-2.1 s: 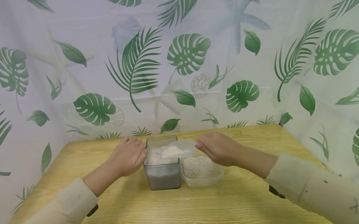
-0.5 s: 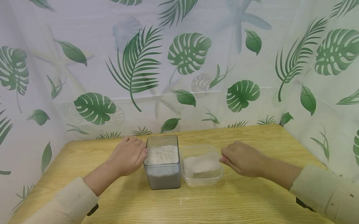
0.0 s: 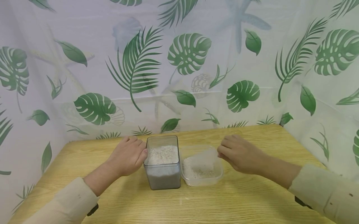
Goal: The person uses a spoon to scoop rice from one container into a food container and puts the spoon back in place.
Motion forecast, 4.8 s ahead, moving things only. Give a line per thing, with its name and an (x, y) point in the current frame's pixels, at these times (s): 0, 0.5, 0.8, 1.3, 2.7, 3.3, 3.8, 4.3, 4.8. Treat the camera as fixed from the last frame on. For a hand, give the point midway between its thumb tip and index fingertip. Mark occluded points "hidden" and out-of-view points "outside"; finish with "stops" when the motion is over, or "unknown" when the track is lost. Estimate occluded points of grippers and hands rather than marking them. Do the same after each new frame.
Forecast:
translucent plastic scoop: (204, 160) (196, 129) (177, 124) (164, 141) (163, 153) (168, 151) (168, 152) (167, 156) (166, 157)
right hand: (222, 151) (213, 130) (194, 125) (174, 137) (175, 144) (177, 136) (181, 136) (188, 149) (188, 154)

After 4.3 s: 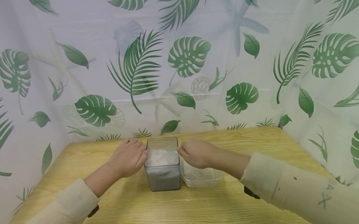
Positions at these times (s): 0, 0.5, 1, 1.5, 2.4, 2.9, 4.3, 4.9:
translucent plastic scoop: (167, 157) (166, 158) (166, 158) (169, 153) (192, 143) (222, 150) (210, 141) (170, 146)
right hand: (188, 150) (188, 155) (190, 154) (195, 149) (218, 142) (245, 149) (226, 140) (186, 140)

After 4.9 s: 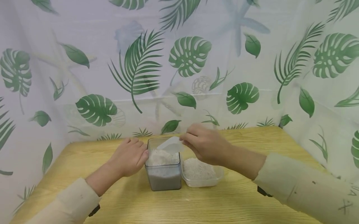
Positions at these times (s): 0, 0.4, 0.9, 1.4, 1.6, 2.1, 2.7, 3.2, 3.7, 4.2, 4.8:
translucent plastic scoop: (171, 146) (165, 153) (167, 154) (164, 156) (164, 156) (165, 155) (165, 155) (167, 152) (177, 149) (193, 143) (216, 152)
right hand: (187, 139) (180, 145) (184, 145) (186, 152) (186, 154) (189, 152) (189, 152) (193, 149) (204, 146) (219, 142) (237, 147)

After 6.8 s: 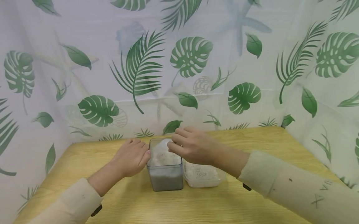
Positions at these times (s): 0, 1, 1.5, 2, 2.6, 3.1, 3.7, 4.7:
translucent plastic scoop: (162, 148) (162, 154) (163, 156) (163, 157) (165, 159) (165, 159) (165, 157) (175, 151)
right hand: (177, 144) (180, 145) (184, 148) (184, 150) (187, 152) (187, 152) (188, 149) (201, 142)

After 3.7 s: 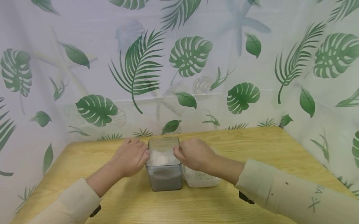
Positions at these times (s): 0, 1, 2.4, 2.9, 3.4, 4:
translucent plastic scoop: (164, 157) (173, 151) (219, 158) (221, 159) (200, 138) (168, 148)
right hand: (187, 149) (200, 142) (238, 149) (237, 147) (221, 130) (185, 136)

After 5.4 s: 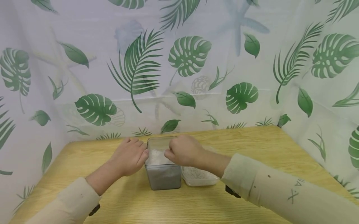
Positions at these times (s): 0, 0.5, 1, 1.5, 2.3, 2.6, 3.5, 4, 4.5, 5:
translucent plastic scoop: (159, 157) (159, 157) (161, 157) (163, 156) (167, 151) (176, 149) (212, 146) (225, 149) (229, 152) (230, 158)
right hand: (180, 149) (182, 149) (185, 149) (187, 149) (193, 144) (203, 143) (236, 141) (246, 145) (251, 146) (249, 149)

